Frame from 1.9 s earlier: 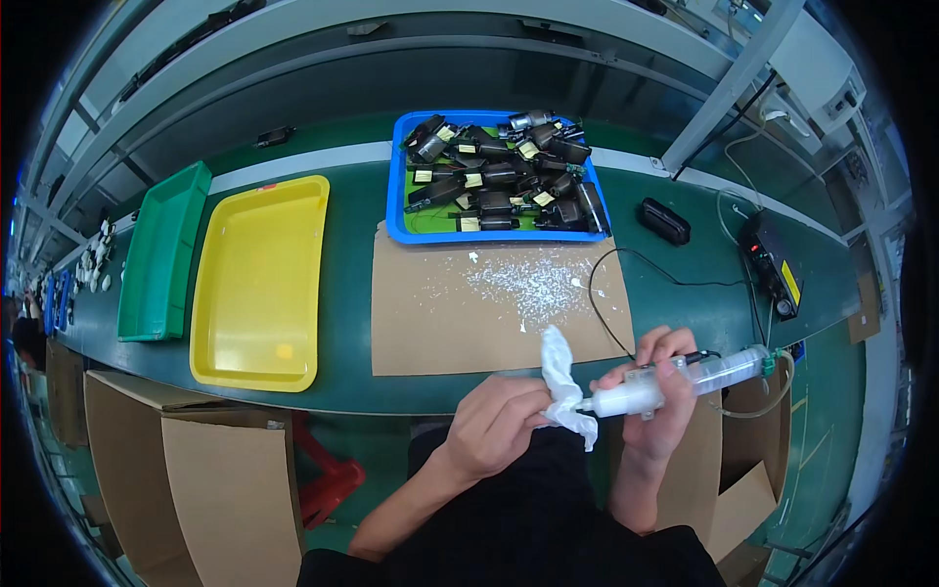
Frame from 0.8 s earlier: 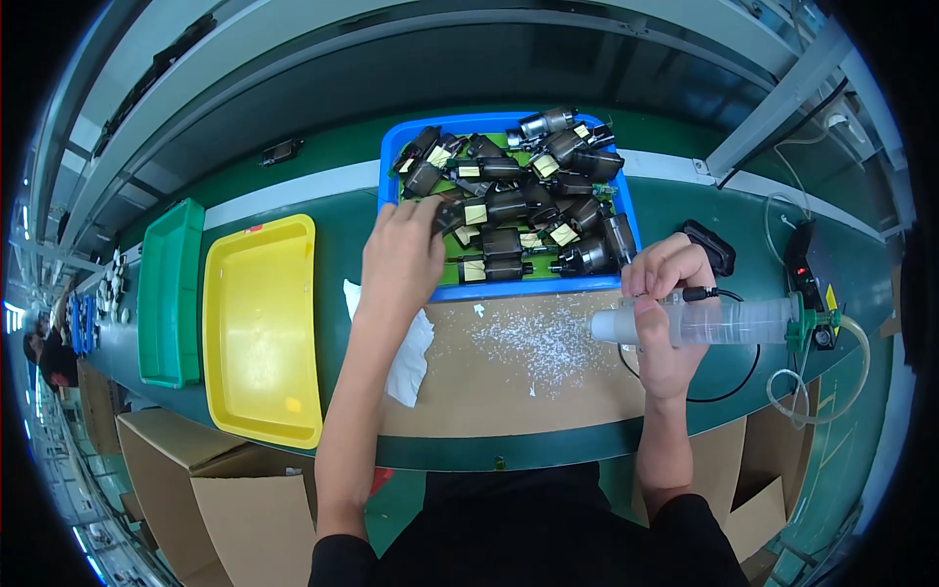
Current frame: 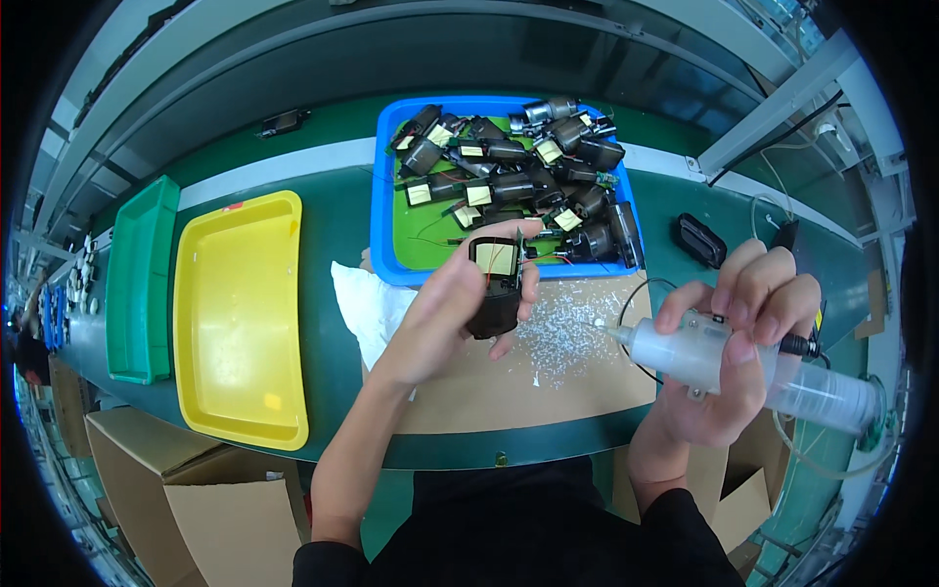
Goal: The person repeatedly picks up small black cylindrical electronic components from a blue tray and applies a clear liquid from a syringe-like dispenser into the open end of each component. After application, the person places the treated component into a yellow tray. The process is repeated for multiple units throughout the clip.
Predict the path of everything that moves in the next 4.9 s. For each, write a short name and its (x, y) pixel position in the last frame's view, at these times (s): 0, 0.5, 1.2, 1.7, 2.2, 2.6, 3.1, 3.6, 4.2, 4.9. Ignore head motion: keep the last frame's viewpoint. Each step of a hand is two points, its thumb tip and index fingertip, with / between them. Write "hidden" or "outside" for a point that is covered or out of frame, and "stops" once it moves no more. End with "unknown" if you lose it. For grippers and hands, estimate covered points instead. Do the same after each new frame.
clear syringe glue dispenser: (751, 374) (680, 398) (670, 392) (660, 397) (660, 402) (660, 401) (660, 399) (665, 401) (684, 369) (642, 344)
black component with yellow label: (494, 286) (527, 356) (527, 359) (527, 358) (525, 362) (522, 365) (521, 367) (521, 369) (244, 293) (202, 294)
black component with yellow label: (283, 122) (283, 122) (283, 122) (283, 122) (283, 122) (283, 122) (283, 122) (283, 122) (283, 122) (415, 94)
left hand: (494, 271)/(531, 231) (511, 401)/(564, 336) (509, 413)/(568, 331) (524, 408)/(567, 332) (520, 410)/(568, 337) (520, 413)/(566, 340) (515, 416)/(564, 347) (516, 417)/(565, 349) (274, 301)/(266, 254) (399, 100)/(412, 82)
right hand: (738, 342)/(761, 326) (660, 397)/(695, 366) (651, 396)/(678, 374) (633, 398)/(666, 382) (625, 404)/(663, 389) unknown

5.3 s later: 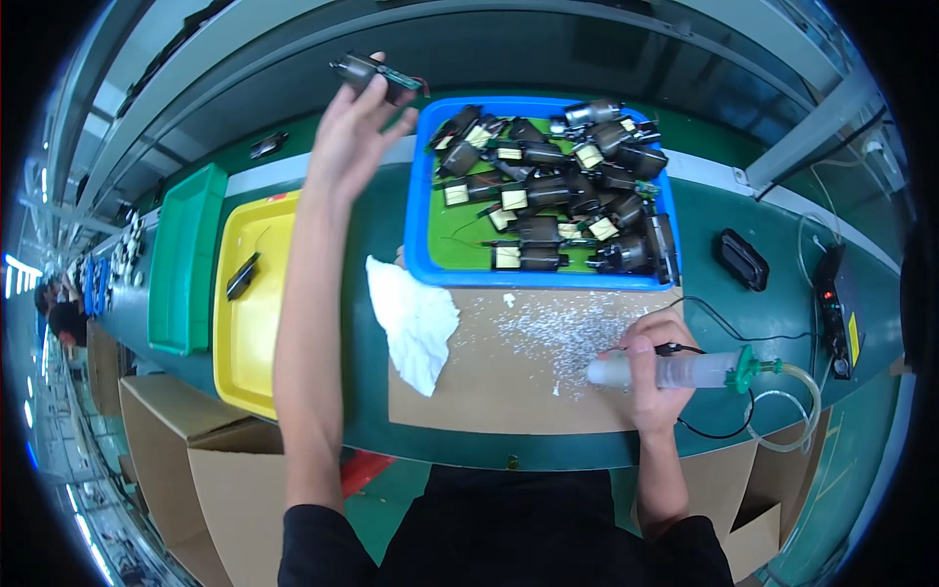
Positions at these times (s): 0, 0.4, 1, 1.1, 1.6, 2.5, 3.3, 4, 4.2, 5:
clear syringe glue dispenser: (672, 371) (706, 392) (735, 446) (731, 460) (706, 470) (672, 469) stops
black component with yellow label: (374, 78) (483, 262) (529, 265) (540, 276) (560, 356) (556, 380) (553, 383) (550, 387) stops
left hand: (381, 82)/(385, 62) (451, 205)/(520, 218) (522, 275)/(526, 238) (540, 296)/(548, 247) (537, 362)/(596, 324) (539, 421)/(593, 361) (542, 425)/(589, 369) (545, 424)/(585, 376) stops
right hand: (634, 337)/(635, 349) (692, 351)/(683, 362) (783, 441)/(747, 432) (782, 471)/(748, 454) (761, 506)/(724, 477) (710, 517)/(684, 477) unknown

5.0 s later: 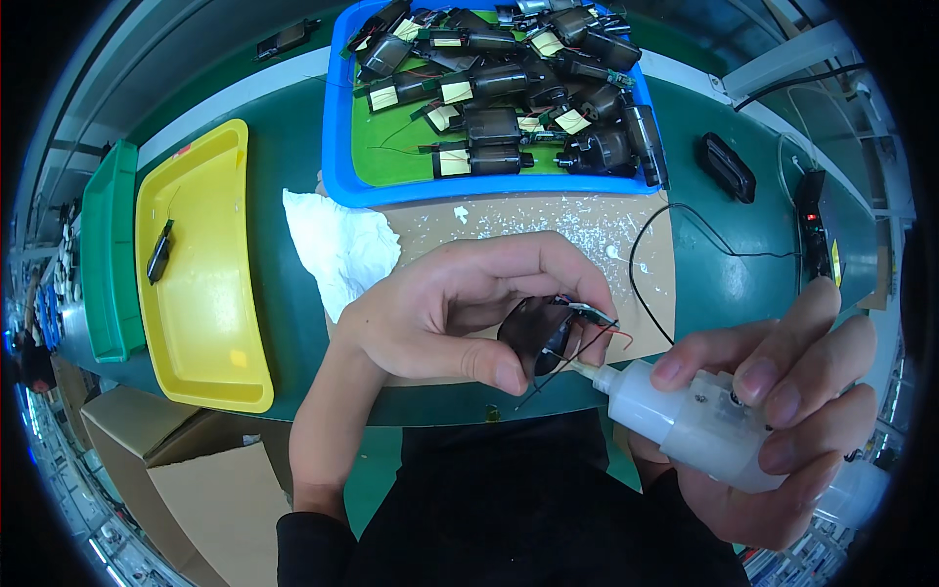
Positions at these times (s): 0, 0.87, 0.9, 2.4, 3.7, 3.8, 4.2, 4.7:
clear syringe glue dispenser: (744, 443) (724, 335) (715, 330) (799, 416) (715, 468) (714, 474) (712, 463) (716, 466)
black component with yellow label: (541, 333) (172, 259) (177, 258) (158, 281) stops
black component with yellow label: (286, 38) (286, 38) (286, 38) (487, 199) (524, 305) (524, 310) (513, 315) (508, 319)
left hand: (544, 386)/(593, 310) (189, 260)/(171, 215) (173, 253)/(156, 214) (488, 172)/(534, 158) (521, 387)/(562, 272) (510, 394)/(560, 274) (495, 414)/(559, 286) (491, 420)/(563, 295)
right hand: (820, 501)/(771, 465) (714, 311)/(702, 307) (688, 297)/(689, 300) (814, 444)/(814, 378) (668, 535)/(738, 463) (658, 542)/(730, 471) (667, 538)/(738, 461) (677, 532)/(749, 460)

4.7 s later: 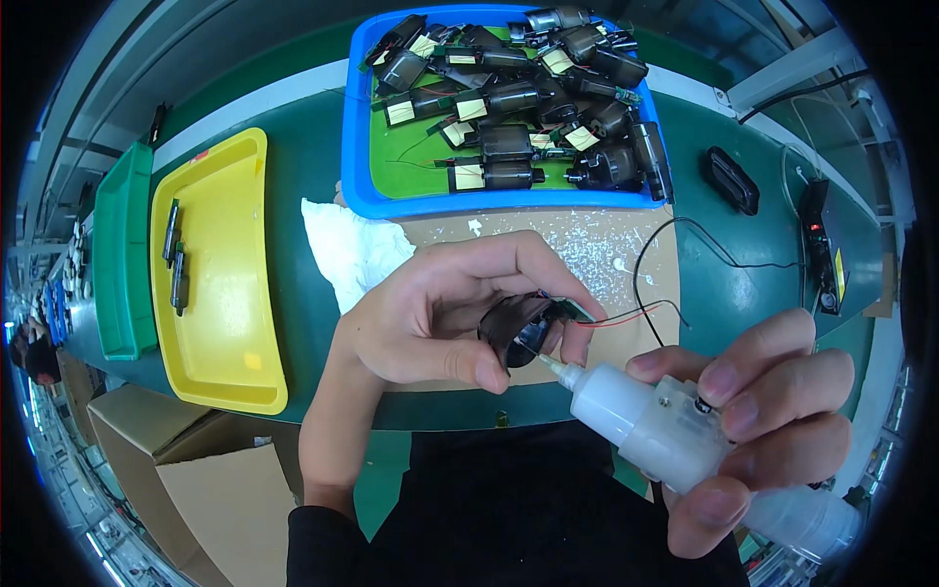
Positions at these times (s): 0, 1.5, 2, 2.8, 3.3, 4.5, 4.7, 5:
clear syringe glue dispenser: (709, 459) (713, 459) (672, 341) (748, 373) (737, 448) (705, 474) stops
black component with yellow label: (522, 326) (511, 330) (319, 312) (188, 295) stops
black component with yellow label: (494, 141) (494, 141) (494, 141) (442, 150) (545, 296) (556, 309) (547, 313) (550, 315)
left hand: (505, 417)/(571, 305) (495, 410)/(563, 302) (237, 210)/(227, 168) (412, 102)/(487, 82) (516, 294)/(579, 249) (530, 360)/(590, 275) (518, 368)/(585, 282) (518, 363)/(587, 280)
right hand: (674, 520)/(740, 453) (723, 523)/(756, 450) (618, 310)/(644, 311) (715, 328)/(735, 333) (711, 506)/(760, 432) (653, 530)/(721, 471) (668, 528)/(735, 454) (673, 530)/(734, 454)

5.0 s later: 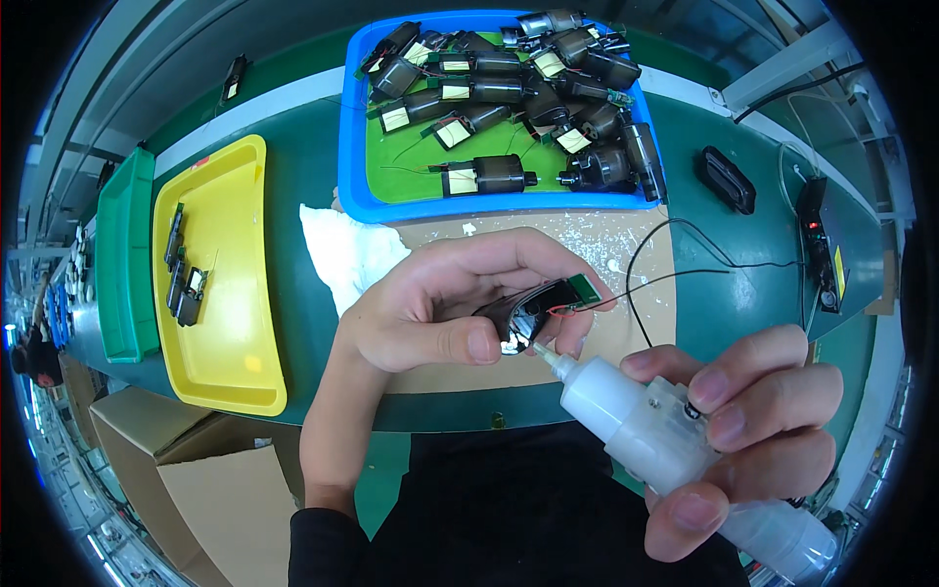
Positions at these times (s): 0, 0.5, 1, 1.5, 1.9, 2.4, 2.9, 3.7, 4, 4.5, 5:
clear syringe glue dispenser: (694, 468) (694, 463) (694, 467) (701, 465) (661, 343) (698, 354) (718, 362) (748, 413) (722, 452) (706, 460) (688, 472)
black component with yellow label: (524, 313) (519, 320) (516, 326) (513, 289) (221, 239) (190, 222) stops
black component with yellow label: (486, 176) (486, 176) (486, 176) (486, 176) (486, 176) (503, 164) (357, 112) (488, 208) (516, 284) (529, 308) (528, 309)
left hand: (493, 359)/(571, 280) (492, 365)/(572, 290) (487, 374)/(575, 300) (466, 335)/(530, 248) (235, 218)/(223, 178) (486, 174)/(511, 135) (317, 134)/(364, 90) (452, 182)/(531, 147) (484, 310)/(554, 232) (500, 362)/(567, 274) (509, 364)/(565, 272)
right hand: (655, 527)/(719, 451) (655, 531)/(717, 459) (670, 537)/(722, 463) (697, 520)/(733, 455) (605, 315)/(627, 314) (647, 313)/(671, 317) (673, 317)/(695, 323) (727, 400)/(751, 372) (696, 495)/(742, 426) (663, 497)/(722, 440) (639, 501)/(706, 456)

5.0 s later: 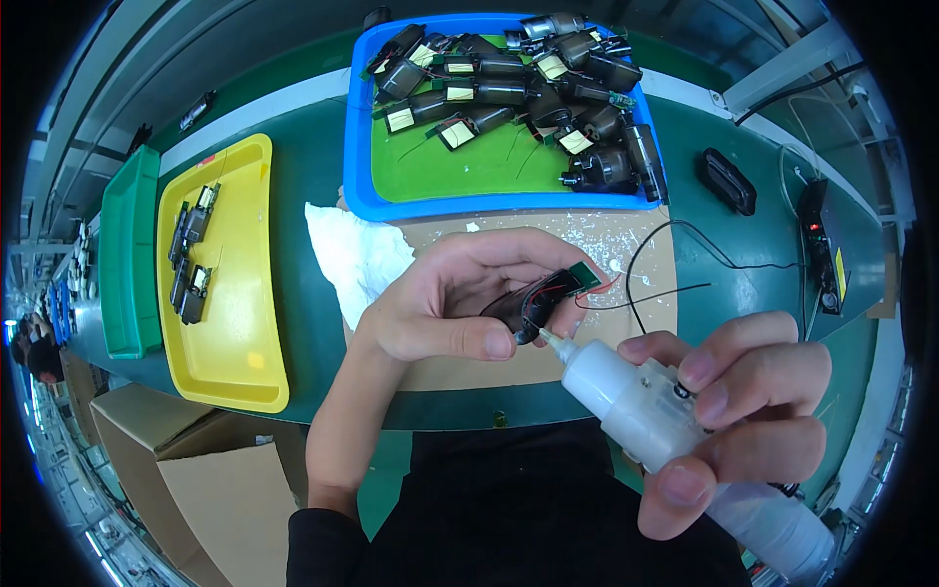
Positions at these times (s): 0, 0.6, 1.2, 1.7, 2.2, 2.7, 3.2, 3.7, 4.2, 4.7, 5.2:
clear syringe glue dispenser: (694, 461) (704, 452) (699, 456) (699, 456) (698, 463) (738, 444) (687, 335) (691, 354) (683, 370) (684, 379) (708, 377)
black component with yellow label: (534, 304) (535, 311) (523, 324) (521, 328) (522, 329) (482, 263) (212, 259) stops
black component with yellow label: (197, 110) (197, 110) (197, 110) (197, 110) (197, 110) (197, 110) (197, 110) outside outside outside (413, 124)
black component with yellow label: (376, 19) (376, 19) (376, 19) (376, 19) (376, 19) (376, 19) (376, 19) (376, 19) outside (435, 81) (435, 81)
left hand: (516, 355)/(570, 268) (517, 363)/(574, 278) (503, 388)/(577, 293) (504, 392)/(578, 304) (503, 395)/(576, 305) (487, 313)/(514, 222) (233, 144)/(231, 106) (351, 15)/outside outside (410, 57)/(424, 35) (406, 126)/(479, 111)
right hand: (647, 490)/(712, 445) (662, 495)/(724, 437) (672, 507)/(715, 446) (676, 516)/(716, 452) (684, 525)/(723, 453) (752, 448)/(759, 407) (640, 300)/(660, 304) (648, 322)/(667, 323) (636, 332)/(657, 332) (640, 340)/(661, 342) (669, 331)/(689, 339)

